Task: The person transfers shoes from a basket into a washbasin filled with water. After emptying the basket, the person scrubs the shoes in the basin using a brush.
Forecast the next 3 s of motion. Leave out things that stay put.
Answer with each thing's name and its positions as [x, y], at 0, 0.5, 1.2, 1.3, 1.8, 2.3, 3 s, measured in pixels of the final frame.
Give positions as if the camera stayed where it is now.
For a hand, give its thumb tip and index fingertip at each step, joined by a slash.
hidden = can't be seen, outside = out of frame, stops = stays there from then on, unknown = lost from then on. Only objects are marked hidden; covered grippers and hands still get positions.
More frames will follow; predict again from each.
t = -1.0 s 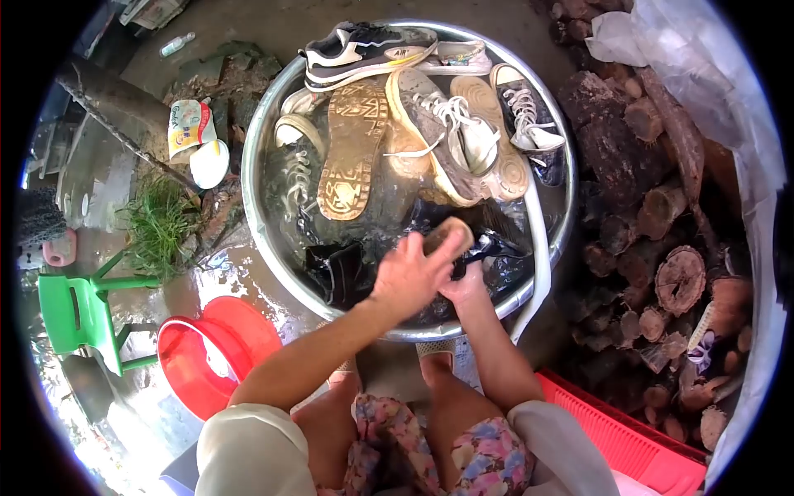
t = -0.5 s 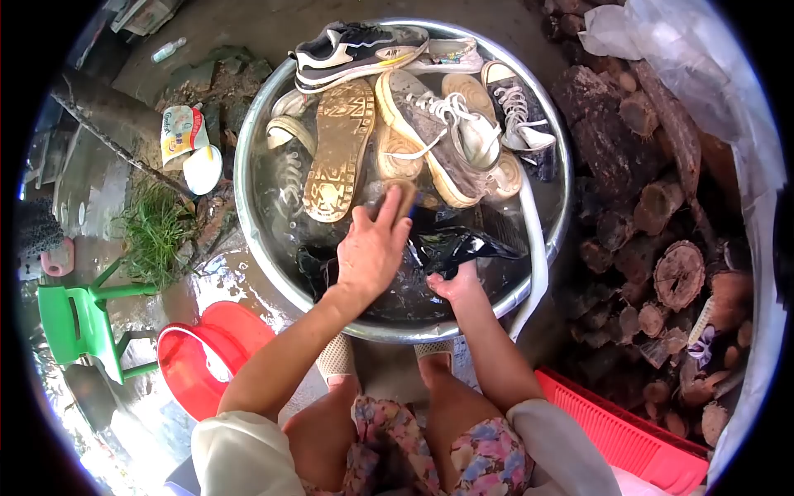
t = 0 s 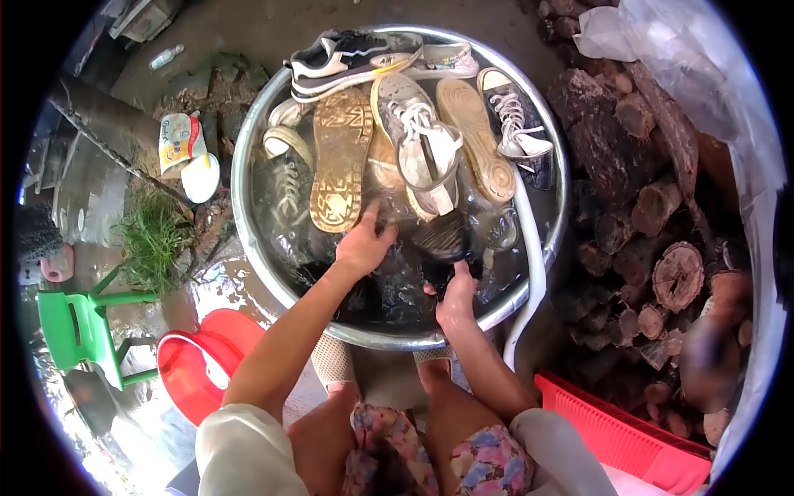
wooden scrub brush with blue and white bristles: [377, 216] [397, 204] [384, 223] [392, 217] [421, 258] [317, 251] [291, 273]
glossy black shoe: [443, 248] [438, 257] [427, 257] [430, 261] [386, 247] [404, 266] [431, 261]
left hand: [391, 233]/[376, 206] [401, 227]/[387, 187] [394, 244]/[384, 212] [396, 240]/[389, 208] [415, 283]/[414, 245] [326, 272]/[313, 238] [267, 268]/[274, 264]
right hand: [455, 256]/[447, 253] [448, 259]/[444, 259] [432, 262]/[437, 248] [435, 260]/[437, 247] [468, 245]/[427, 239] [397, 297]/[410, 280] [464, 259]/[450, 266]

